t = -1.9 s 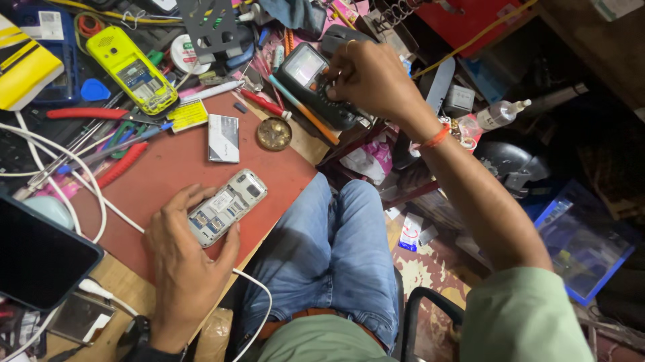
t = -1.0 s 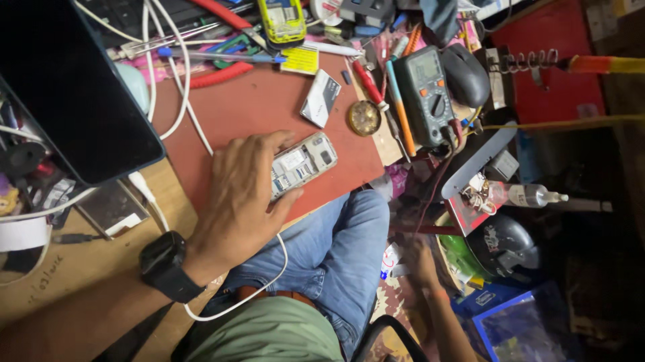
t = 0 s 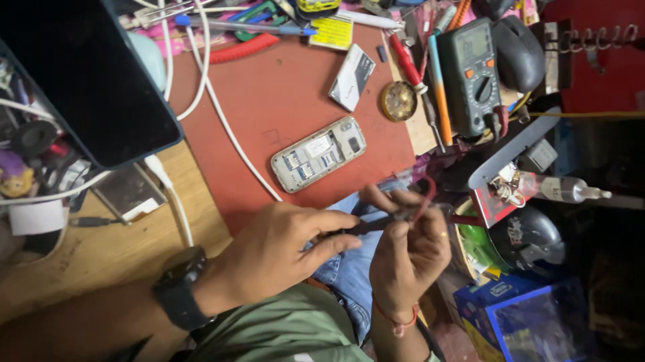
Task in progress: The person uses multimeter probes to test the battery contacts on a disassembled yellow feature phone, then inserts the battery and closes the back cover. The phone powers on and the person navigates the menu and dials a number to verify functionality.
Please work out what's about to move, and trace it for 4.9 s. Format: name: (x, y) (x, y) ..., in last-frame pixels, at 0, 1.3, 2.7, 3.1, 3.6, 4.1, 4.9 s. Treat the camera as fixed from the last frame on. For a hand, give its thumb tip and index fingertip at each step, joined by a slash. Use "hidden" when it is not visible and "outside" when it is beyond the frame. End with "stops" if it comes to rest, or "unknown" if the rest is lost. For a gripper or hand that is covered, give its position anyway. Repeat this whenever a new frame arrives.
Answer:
red multimeter probe: (401, 214) (388, 271) (351, 185) (361, 205) (359, 208) (357, 204) (354, 201)
black multimeter probe: (371, 225) (384, 239) (418, 296) (435, 284) (427, 279) (425, 270) (423, 262)
left hand: (352, 247)/(351, 225) (365, 234)/(371, 230) (366, 215)/(355, 187) (372, 237)/(368, 190) (373, 239)/(364, 203) (371, 236)/(361, 202) (367, 228)/(355, 200)
right hand: (401, 220)/(402, 198) (401, 275)/(402, 256) (410, 306)/(413, 286) (420, 281)/(433, 272) (411, 272)/(426, 266) (412, 264)/(424, 260) (407, 257)/(420, 250)

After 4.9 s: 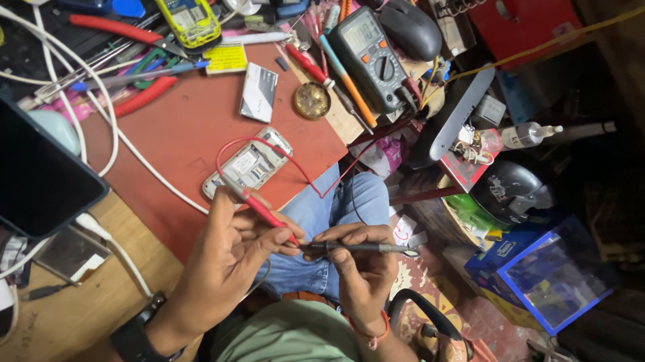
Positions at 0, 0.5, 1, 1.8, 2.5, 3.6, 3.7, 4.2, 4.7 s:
red multimeter probe: (263, 211) (256, 205) (248, 207) (252, 209) (198, 159) (195, 139) stops
black multimeter probe: (355, 247) (376, 216) (399, 183) (348, 264) (360, 239) (293, 194) (289, 193) (273, 195) (272, 194)
left hand: (280, 232)/(266, 210) (270, 222)/(265, 204) (266, 220)/(258, 203) (266, 227)/(260, 172) (212, 175)/(193, 160) (208, 159)/(192, 137) (210, 160)/(195, 139) (206, 160)/(193, 137) (207, 161)/(194, 134)
right hand: (337, 247)/(351, 238) (389, 86)/(382, 58) (382, 138)/(393, 120) (314, 265)/(323, 247) (336, 236)/(348, 221) (269, 194)/(275, 187) (265, 193)/(271, 187) (248, 197)/(256, 187) (249, 197)/(258, 187)

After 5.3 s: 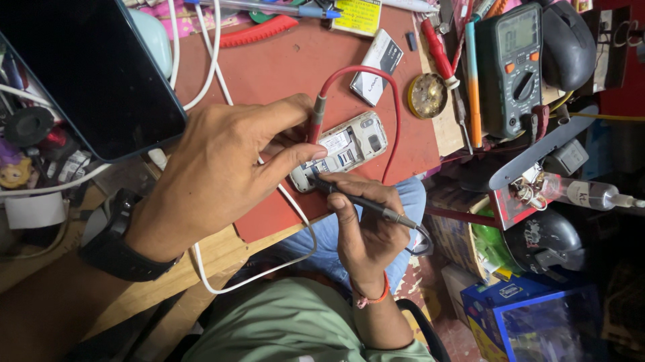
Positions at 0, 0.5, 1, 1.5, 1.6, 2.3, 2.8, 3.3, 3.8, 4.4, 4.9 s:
black multimeter probe: (361, 201) (362, 204) (362, 206) (363, 208) (362, 207) (362, 211) (367, 214) (359, 209) (360, 210) stops
left hand: (321, 150)/(319, 113) (320, 151)/(315, 115) (321, 155)/(316, 117) (321, 155)/(317, 120) (320, 155)/(314, 117) (320, 155)/(310, 132) (320, 155)/(313, 114) (320, 154)/(310, 123) (317, 151)/(308, 131) stops

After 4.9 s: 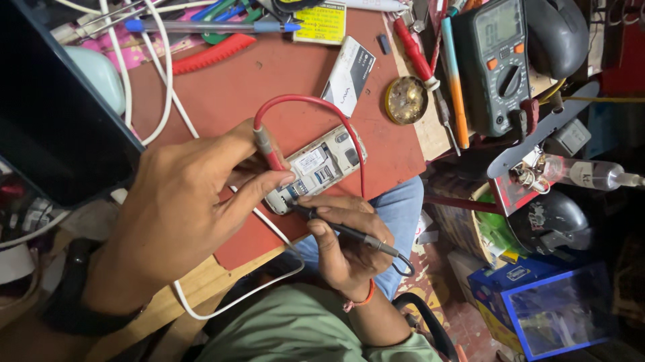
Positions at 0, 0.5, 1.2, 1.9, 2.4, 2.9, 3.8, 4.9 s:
red multimeter probe: (270, 154) (262, 159) (252, 158) (243, 154) (251, 144) (255, 143) (264, 150) (284, 161)
left hand: (285, 176)/(275, 156) (275, 182)/(266, 163) (264, 177)/(268, 158) (257, 178)/(254, 162) (271, 164)/(266, 148) (275, 162)/(270, 143) (277, 169)/(275, 150) (293, 180)/(287, 158)

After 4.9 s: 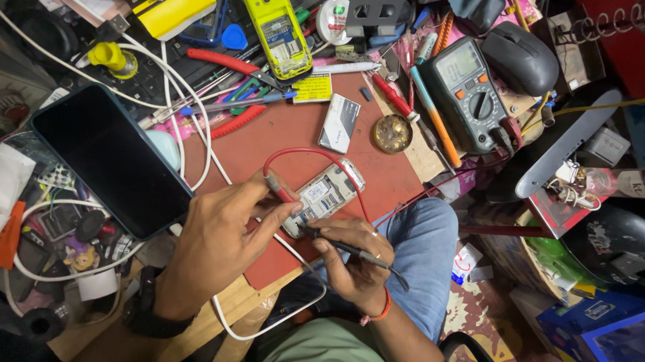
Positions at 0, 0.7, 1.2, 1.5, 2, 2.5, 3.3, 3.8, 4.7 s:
red multimeter probe: (283, 193) (283, 193) (284, 193) (284, 193) (284, 192) (285, 194) (253, 216) (268, 226) (262, 228)
black multimeter probe: (348, 247) (347, 247) (348, 245) (350, 246) (350, 245) (461, 247) (389, 143) (431, 257) (411, 241)
yellow feature phone: (278, 34) (278, 34) (278, 34) (278, 34) (278, 34) (278, 34) (306, 35) (366, 169) (354, 189)
left hand: (291, 207)/(285, 191) (292, 207)/(284, 190) (294, 208)/(286, 189) (294, 207)/(285, 190) (291, 207)/(284, 190) (278, 196)/(278, 174) (274, 203)/(260, 190) (286, 211)/(293, 191) (295, 211)/(304, 188)
right hand: (318, 236)/(328, 231) (320, 236)/(333, 234) (319, 235)/(331, 232) (319, 235)/(331, 232) (320, 234)/(330, 231) (435, 226)/(451, 221) (313, 75)/(344, 42) (370, 221)/(411, 199) (398, 221)/(387, 209)

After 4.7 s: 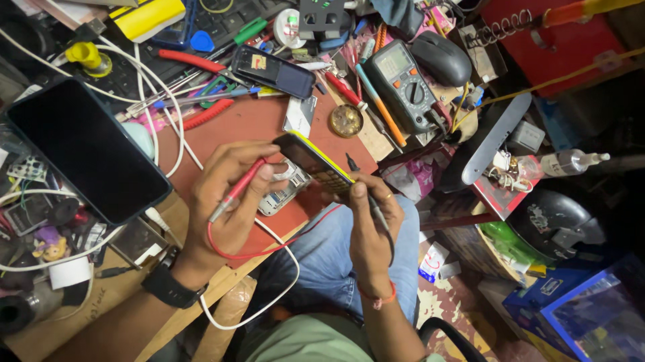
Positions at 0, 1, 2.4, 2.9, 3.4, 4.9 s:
red multimeter probe: (239, 187) (235, 195) (210, 194) (214, 195) (213, 189) (202, 162)
black multimeter probe: (371, 203) (354, 206) (343, 199) (341, 197) (341, 197) (352, 196)
yellow feature phone: (319, 164) (282, 192) (256, 173) (264, 175) (260, 172) (278, 161)
left hand: (267, 169)/(274, 151) (271, 183)/(270, 158) (264, 177)/(224, 138) (272, 180)/(233, 146) (263, 173)/(231, 135) (209, 182)/(229, 163)
right hand: (358, 186)/(348, 179) (308, 221)/(333, 202) (306, 205)/(323, 192) (305, 201)/(321, 187) (312, 200)/(324, 188) (316, 194)/(328, 176)

